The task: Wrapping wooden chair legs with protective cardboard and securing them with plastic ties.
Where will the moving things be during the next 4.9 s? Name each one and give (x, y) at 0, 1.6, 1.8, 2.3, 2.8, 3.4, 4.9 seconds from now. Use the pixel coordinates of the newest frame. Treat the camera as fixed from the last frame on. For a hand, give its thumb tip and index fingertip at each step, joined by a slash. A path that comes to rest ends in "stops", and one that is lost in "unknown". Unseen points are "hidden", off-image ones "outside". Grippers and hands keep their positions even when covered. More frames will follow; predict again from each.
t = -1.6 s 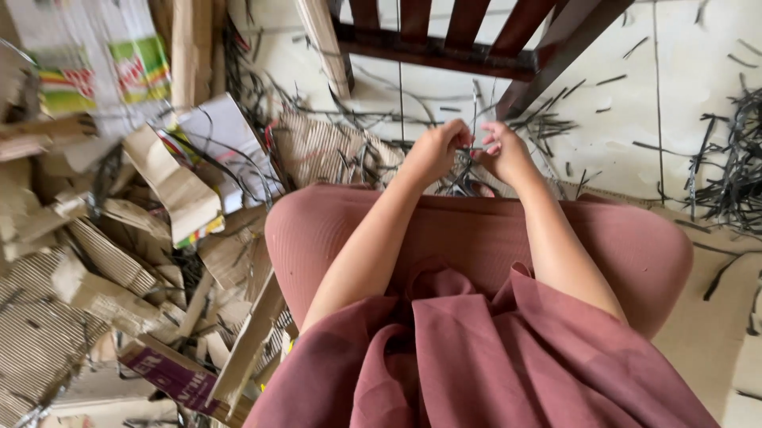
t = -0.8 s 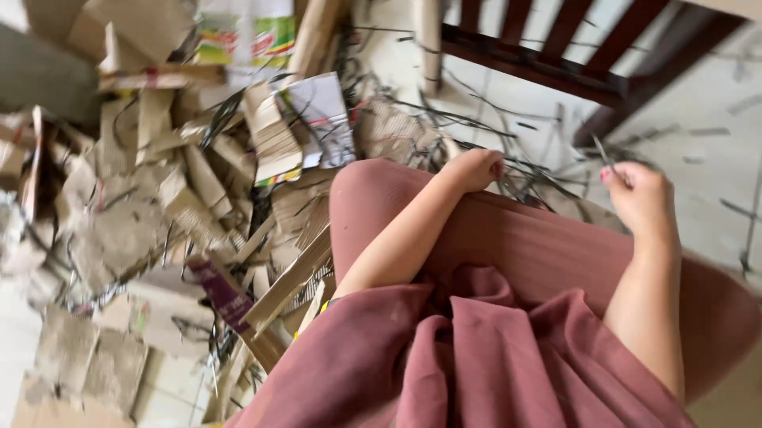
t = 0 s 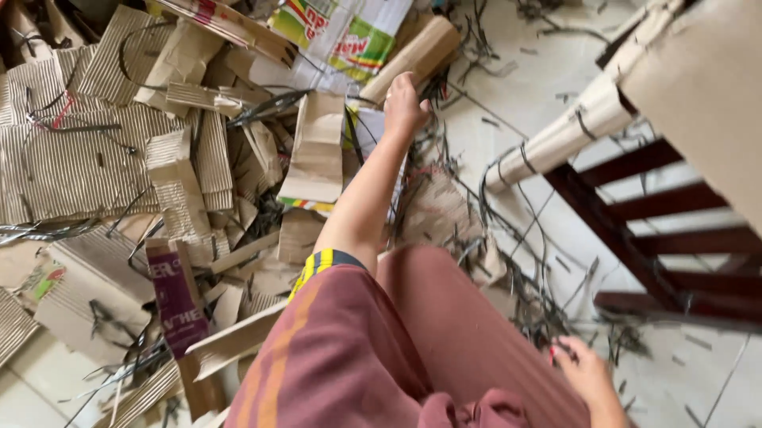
short folded brown cardboard piece: (411, 59) (600, 325) (616, 342) (621, 345) (617, 346) (643, 299) (727, 319)
small metal cutter: (564, 350) (711, 344) (720, 365) (720, 365) hidden hidden hidden
left hand: (428, 102)/(411, 77) (580, 331)/(613, 291) (589, 343)/(621, 305) (600, 350)/(621, 297) (586, 345)/(609, 298) (608, 323)/(586, 293) (659, 310)/(651, 300)
right hand: (556, 350)/(558, 340) (561, 304)/(578, 283) (548, 311)/(578, 287) (594, 356)/(593, 353) (587, 352)/(611, 341) (638, 360)/(668, 341) (690, 326)/(722, 332)

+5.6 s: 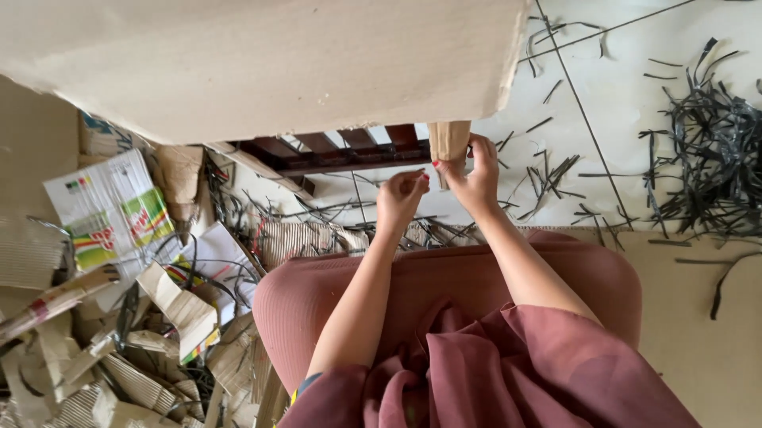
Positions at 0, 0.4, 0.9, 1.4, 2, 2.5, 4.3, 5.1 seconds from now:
short folded brown cardboard piece: (449, 140) (454, 143) (421, 198) (396, 215) (449, 210) (518, 241) stops
long corrugated cardboard strip: hidden hidden hidden hidden hidden hidden (69, 65) (186, 255)
dark wooden chair with cardboard covering: (345, 101) (345, 101) (341, 116) (331, 110) (318, 175) stops
left hand: (426, 176)/(423, 174) (334, 169)/(328, 181) (318, 170)/(301, 170) (301, 168)/(282, 164) (282, 191)/(262, 179) (215, 316)/(187, 311) (260, 324)/(246, 310) (300, 396)/(239, 305)
right hand: (431, 158)/(461, 133) (437, 156)/(464, 125) (407, 203)/(423, 187) (400, 212)/(400, 188) (454, 245)/(449, 222) (279, 262)/(269, 262) (186, 161)/(190, 139) (393, 275)/(397, 261)

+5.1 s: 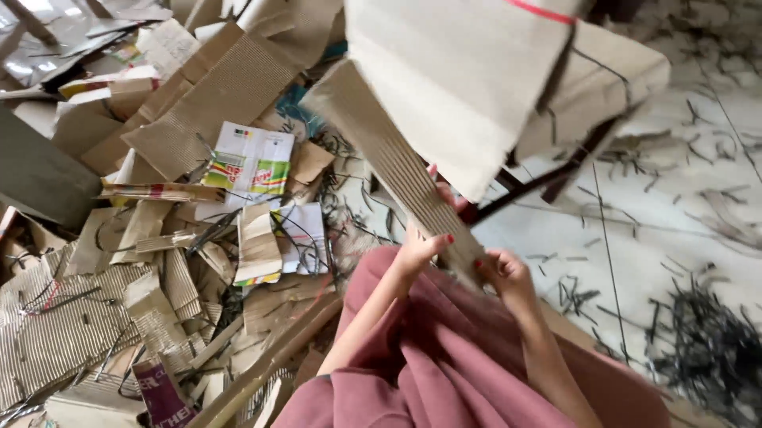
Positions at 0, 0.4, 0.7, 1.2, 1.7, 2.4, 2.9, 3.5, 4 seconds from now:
long corrugated cardboard strip: (395, 166) (461, 240) (523, 216) (537, 249) (537, 250) (507, 209) (490, 221) (473, 221) (460, 216)
left hand: (459, 244)/(447, 187) (480, 248)/(445, 217) (459, 239)/(458, 237) (445, 239)/(441, 230) (452, 247)/(448, 238) (476, 268)/(484, 251) (448, 263)/(461, 265) (438, 288)/(438, 283) (436, 273)/(433, 261)
right hand: (477, 261)/(480, 256) (486, 272)/(496, 254) (470, 255)/(481, 248) (502, 260)/(522, 281) (508, 274)/(512, 284) (475, 272)/(487, 264) (455, 257)/(492, 239) (460, 247)/(488, 233) (464, 257)/(476, 247)

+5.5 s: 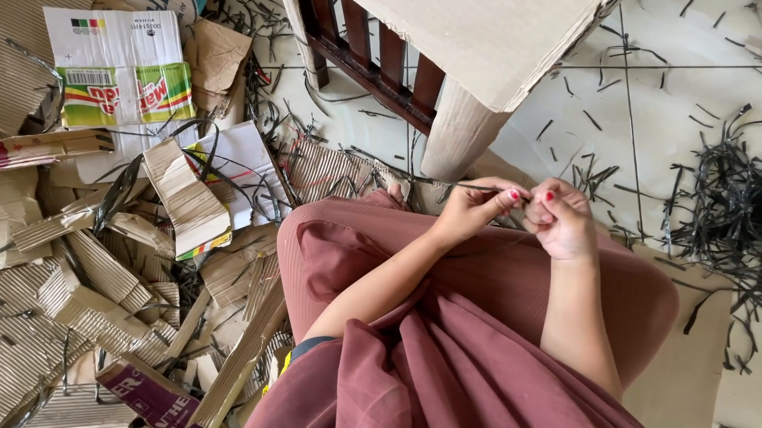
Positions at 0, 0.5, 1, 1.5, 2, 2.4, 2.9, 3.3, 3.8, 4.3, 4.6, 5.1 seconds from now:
long corrugated cardboard strip: (462, 128) (462, 128) (465, 109) (498, 195) (491, 190) (490, 149) (508, 113) (511, 113) (517, 104) (546, 105) (527, 104) (494, 121)
black plastic tie: (476, 187) (530, 166) (586, 102) (564, 79) (541, 103) hidden hidden hidden (458, 70) (533, 155) (524, 148) hidden
left hand: (514, 197)/(523, 198) (476, 154)/(478, 141) (493, 127)/(438, 95) (458, 185)/(465, 169) (446, 169)/(469, 160) (448, 148)/(453, 136) (469, 116)/(458, 90) (479, 111)/(448, 64) (482, 111)/(441, 70) (495, 117)/(462, 79) (473, 110)/(454, 85) (481, 114)/(487, 117)
right hand: (547, 197)/(546, 206) (568, 171)/(560, 165) (615, 120)/(617, 111) (599, 84)/(593, 76) (548, 63)/(561, 80) (525, 71)/(536, 78) (521, 74)/(527, 72) (538, 81)/(536, 74) (541, 126)/(564, 87) (573, 116)/(569, 115) (553, 103)/(551, 105) (529, 89)/(541, 88)

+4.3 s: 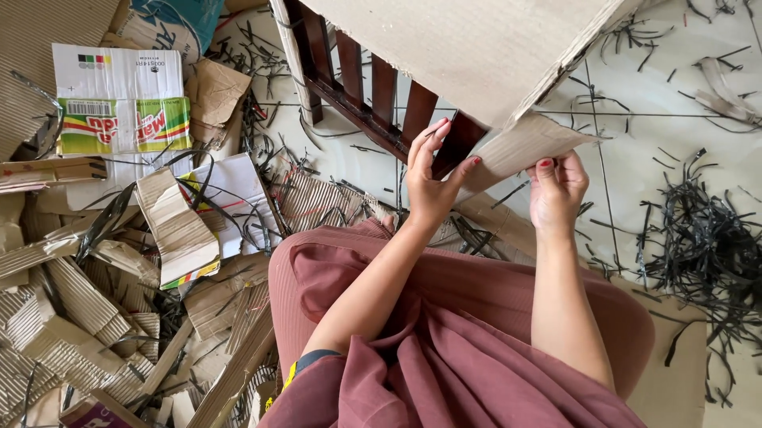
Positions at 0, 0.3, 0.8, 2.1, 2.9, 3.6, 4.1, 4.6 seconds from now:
long corrugated cardboard strip: (522, 147) (503, 147) (471, 161) (444, 146) (427, 178) (412, 163) (412, 148) (409, 119)
black plastic tie: (512, 193) (504, 186) hidden (431, 137) (481, 182) (484, 138) (473, 150) (471, 129)
left hand: (476, 157)/(445, 124) (456, 150)/(439, 129) (463, 154)/(468, 158) (414, 152)/(401, 183) (446, 154)/(457, 142) (472, 137)/(478, 135) (477, 126)/(479, 124) (464, 136)/(464, 132)
right hand: (547, 158)/(543, 157) (528, 146)/(527, 148) (506, 133)/(516, 133) (450, 115)/(477, 107) (464, 151)/(467, 148) (476, 153)/(492, 140) (467, 172)/(474, 172) (472, 119)/(497, 124)

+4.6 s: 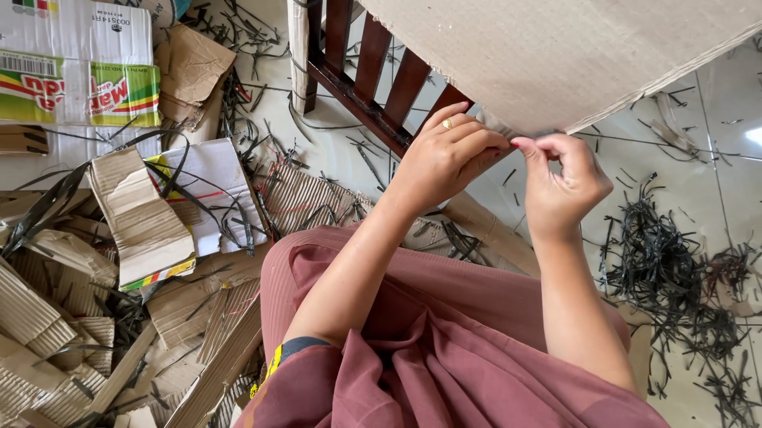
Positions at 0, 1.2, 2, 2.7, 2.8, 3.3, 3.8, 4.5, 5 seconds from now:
long corrugated cardboard strip: (498, 133) (477, 176) stops
black plastic tie: (512, 143) (488, 142) (503, 164) (498, 155) (501, 155) (493, 177) (496, 166) stops
left hand: (504, 149)/(504, 145) (450, 142)/(463, 149) (493, 171)/(491, 176) (483, 144)/(486, 154) (485, 149)/(487, 158) (499, 163)/(498, 163) (495, 156)/(491, 164) (487, 163)/(489, 142) (493, 156)/(494, 153)
right hand: (514, 132)/(539, 141) (522, 150)/(527, 153) (514, 167)/(510, 172) (540, 147)/(527, 148) (534, 149)/(525, 148) (488, 189)/(489, 188) (492, 162)/(494, 167) (506, 150)/(505, 151) (501, 153)/(504, 154)

